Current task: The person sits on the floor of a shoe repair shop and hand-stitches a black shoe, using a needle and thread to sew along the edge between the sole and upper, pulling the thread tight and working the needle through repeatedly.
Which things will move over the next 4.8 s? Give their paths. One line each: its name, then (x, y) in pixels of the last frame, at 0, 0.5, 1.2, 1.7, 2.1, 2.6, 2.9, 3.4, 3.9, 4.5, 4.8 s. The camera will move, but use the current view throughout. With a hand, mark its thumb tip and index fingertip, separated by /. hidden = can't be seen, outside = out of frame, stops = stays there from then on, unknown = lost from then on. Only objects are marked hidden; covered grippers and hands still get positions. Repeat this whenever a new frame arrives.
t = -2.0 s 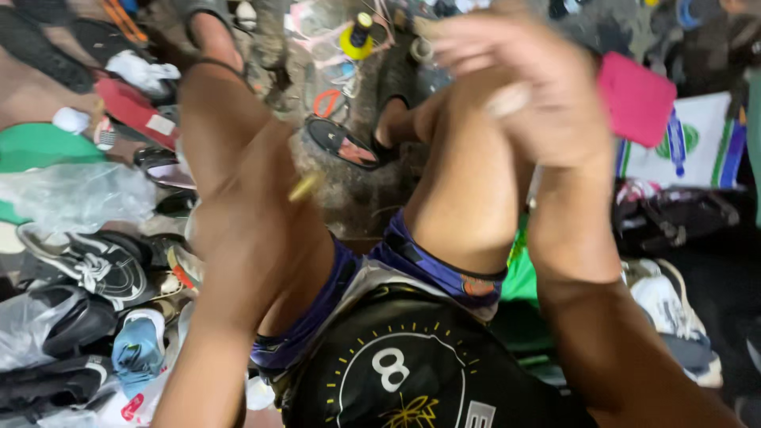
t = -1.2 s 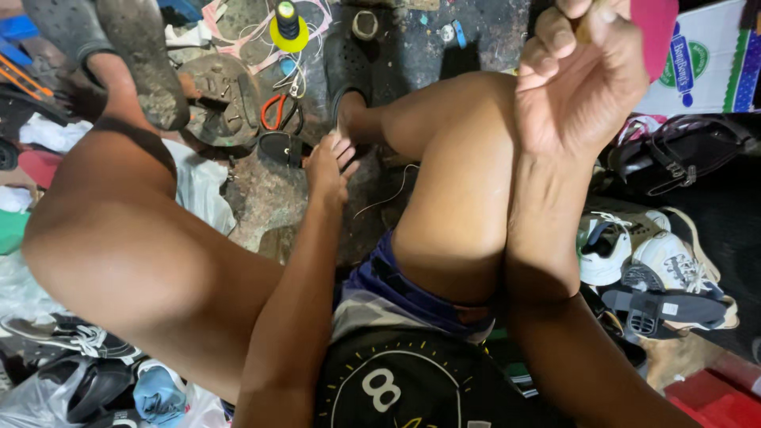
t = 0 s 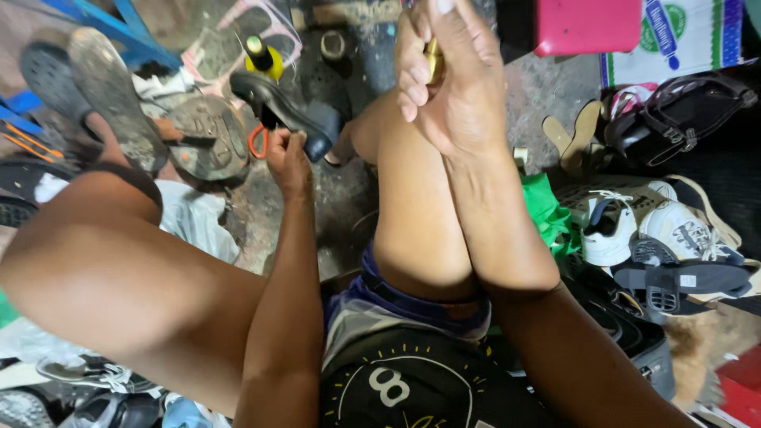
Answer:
black heeled loafer: (285, 113) (283, 95) (181, 205) (191, 194) (209, 203) (182, 215) (168, 225) (164, 234) (158, 232) (157, 232) (179, 228)
yellow-handled stitching awl: (434, 57) (434, 57) (391, 171) (378, 122) (334, 174) (295, 226) (267, 240) (266, 234) (239, 235) (217, 237) (227, 234)
left hand: (300, 106)/(297, 118) (310, 156)/(298, 160) (217, 225)/(219, 205) (192, 212)/(208, 202) (199, 228)/(214, 220) (203, 257)/(200, 241) (192, 256)/(193, 241) (191, 256)/(193, 238) (188, 256)/(189, 241) (189, 256)/(185, 239) (199, 258)/(198, 240)
right hand: (441, 4)/(425, 38) (382, 69)/(415, 67) (325, 186)/(372, 184) (325, 127)/(365, 132) (351, 200)/(343, 184) (297, 231)/(276, 215) (270, 246)/(247, 230) (268, 239)/(243, 225) (252, 236)/(232, 229) (248, 244)/(219, 236) (257, 236)/(230, 232)

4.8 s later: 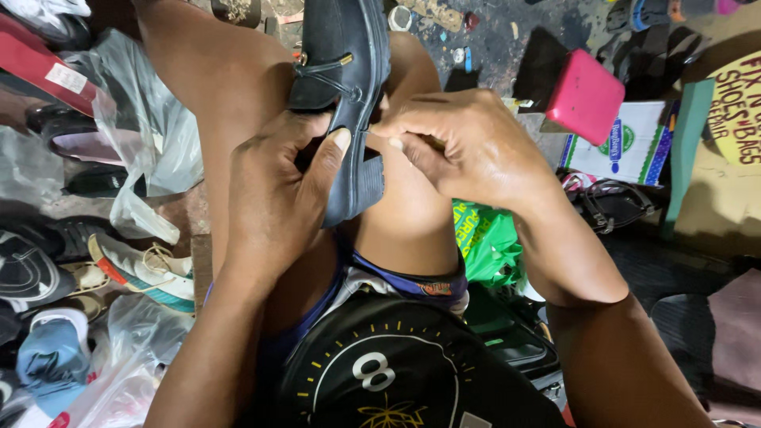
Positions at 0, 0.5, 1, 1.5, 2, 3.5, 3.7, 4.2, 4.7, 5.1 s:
black heeled loafer: (348, 95) (350, 97) (345, 82) (350, 95) (439, 119) (504, 46) (509, 50) (456, 55) (398, 21) (397, 36)
yellow-handled stitching awl: (369, 128) (377, 131) (371, 134) (405, 134) hidden hidden hidden hidden (493, 4) (515, 29)
left hand: (340, 138)/(339, 119) (344, 138)/(339, 117) (318, 124)/(301, 98) (289, 148)/(260, 115) (406, 214)/(359, 125) (395, 11)/(406, 21) (420, 30)/(423, 26) outside outside outside
right hand: (400, 144)/(381, 127) (407, 139)/(375, 125) (384, 135)/(370, 127) (392, 136)/(390, 132) (463, 157)/(453, 140) (547, 71)/(489, 45) (559, 59)/(479, 45) (538, 70)/(443, 58) (426, 127)/(441, 43) (416, 135)/(470, 41)

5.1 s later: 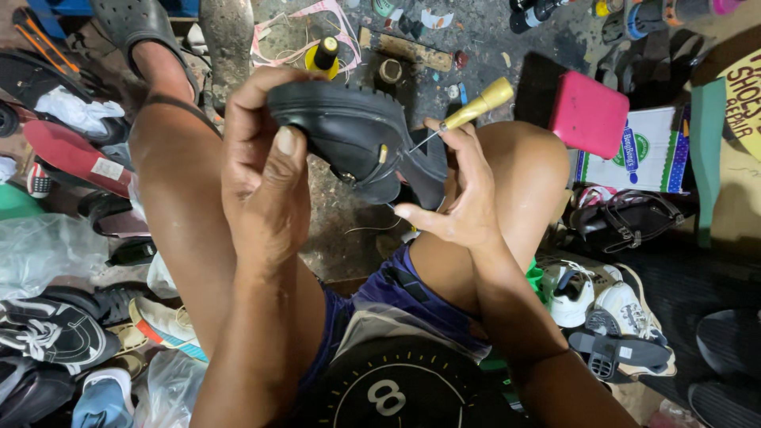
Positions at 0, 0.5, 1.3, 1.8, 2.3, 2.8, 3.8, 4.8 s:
black heeled loafer: (359, 140) (361, 160) (641, 102) (649, 122) (636, 122) (636, 133) (634, 154) (616, 96)
yellow-handled stitching awl: (472, 109) (472, 139) hidden hidden hidden hidden hidden (742, 91)
left hand: (292, 136)/(289, 88) (245, 123)/(271, 72) (264, 100)/(310, 137) (331, 71)/(345, 77) (339, 87)/(338, 88) (353, 86)/(347, 80) (384, 84)/(380, 88) (312, 177)/(322, 188)
right hand: (397, 206)/(434, 124) (445, 234)/(451, 153) (715, 129)/(659, 80) (683, 153)/(620, 117) (661, 142)/(596, 111) (685, 160)/(621, 131) (674, 154)/(615, 124) (663, 125)/(609, 114)

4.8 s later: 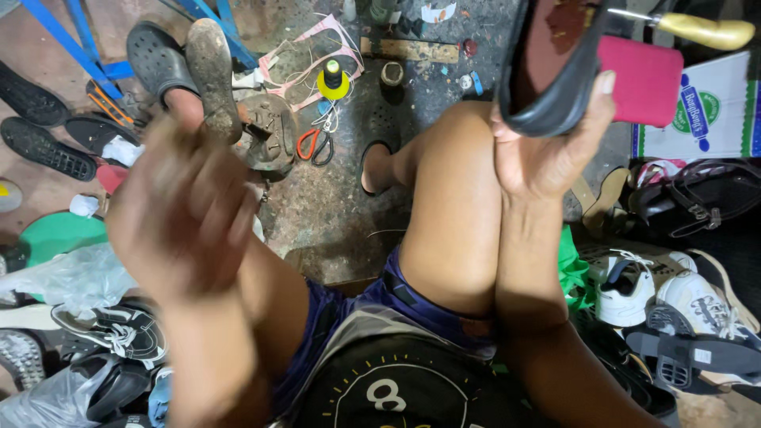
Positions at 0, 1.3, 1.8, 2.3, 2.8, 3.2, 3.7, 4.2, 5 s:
black heeled loafer: (553, 62) (399, 157) (372, 166) (331, 197) (312, 253) (308, 254) (312, 249) stops
yellow-handled stitching awl: (696, 29) hidden (421, 178) (400, 205) (386, 270) (349, 275) (337, 276) (339, 281) (365, 262)
strand of black thread: hidden (257, 296) (262, 297) (238, 306) (208, 318) (218, 324) stops
left hand: (168, 197)/(198, 205) (219, 323)/(206, 326) (217, 344)/(214, 331) (224, 323)/(230, 340) (274, 274)/(285, 272) (290, 282)/(291, 282) (307, 289)/(305, 282) stops
right hand: (614, 86)/(550, 84) (442, 213)/(377, 219) (409, 223)/(344, 216) (372, 246)/(339, 243) (355, 307)/(357, 272) (379, 275)/(380, 251) (353, 278)/(332, 273) (354, 287)/(345, 273) (346, 276)/(383, 256)

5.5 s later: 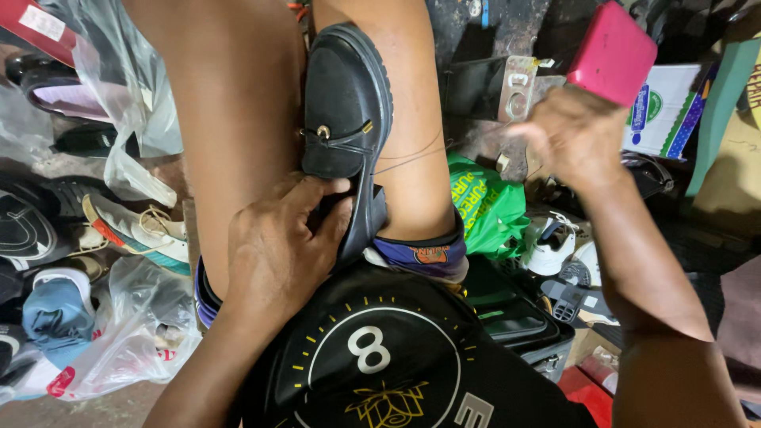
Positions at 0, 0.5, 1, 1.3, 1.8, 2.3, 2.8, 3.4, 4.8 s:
black heeled loafer: (347, 137) (347, 135) (344, 136) (351, 135) (349, 134) (349, 134) (351, 129) (234, 120) (304, 31)
yellow-handled stitching awl: hidden hidden hidden (511, 178) (508, 222) (583, 157) (655, 94) (578, 129) hidden
strand of black thread: (414, 155) (421, 154) (418, 159) (436, 160) (515, 220) (486, 188) (426, 162) (453, 172) hidden
left hand: (346, 204)/(338, 186) (341, 200)/(334, 180) (338, 203)/(329, 181) (330, 198)/(322, 193) (491, 219)/(494, 207) (458, 218)/(461, 216) (372, 208)/(345, 190) (264, 218)/(231, 227) (345, 81)/(321, 73)
right hand: (505, 128)/(544, 127) (609, 94)/(614, 108) (515, 178)/(500, 185) (513, 193)/(495, 219) (516, 236)/(503, 264) (520, 244)/(500, 255) (638, 124)/(623, 137) (556, 114)/(547, 115) (326, 4)/outside

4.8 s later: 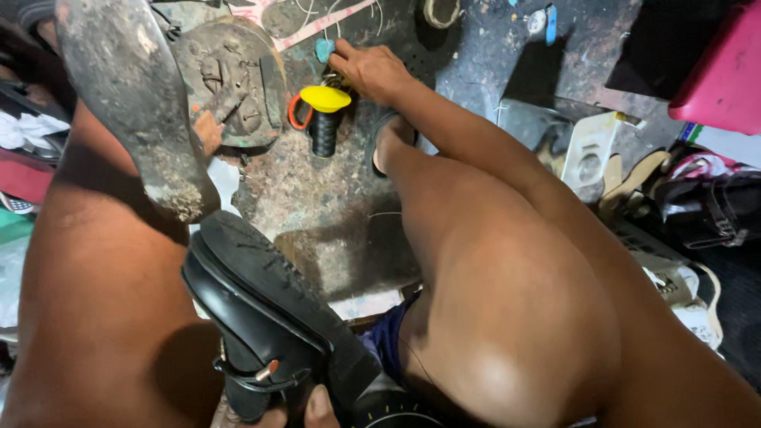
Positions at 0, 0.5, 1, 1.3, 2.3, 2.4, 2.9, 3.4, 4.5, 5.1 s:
black heeled loafer: (276, 321) (287, 317) (297, 313) (290, 309) (337, 290) (341, 295) (331, 349) (323, 346) (261, 369) (247, 309)
yellow-handled stitching awl: hidden hidden hidden hidden outside outside (461, 366) hidden hidden hidden
black thread spool with yellow base: (323, 118) (323, 118) (323, 118) (331, 126) (326, 66) stops
scissors with red and black handles: (302, 111) (322, 89) hidden hidden hidden hidden (187, 189) (187, 189) hidden hidden
strand of black thread: hidden hidden hidden (288, 198) hidden hidden (401, 288) (496, 297) (464, 191) (456, 204)
left hand: (328, 365)/(299, 366) (338, 368)/(307, 372) (339, 364)/(308, 369) (336, 353)/(302, 359) (340, 374)/(323, 369) (337, 385)/(321, 381) outside outside outside (247, 406)/(240, 400)
right hand: (335, 79)/(321, 57) (353, 72)/(352, 59) (310, 36)/(330, 29) (331, 113)/(336, 103) (756, 408)/(709, 332) outside/(563, 360) (421, 372)/(420, 368) (685, 423)/(674, 409) outside (734, 283)/(702, 268)

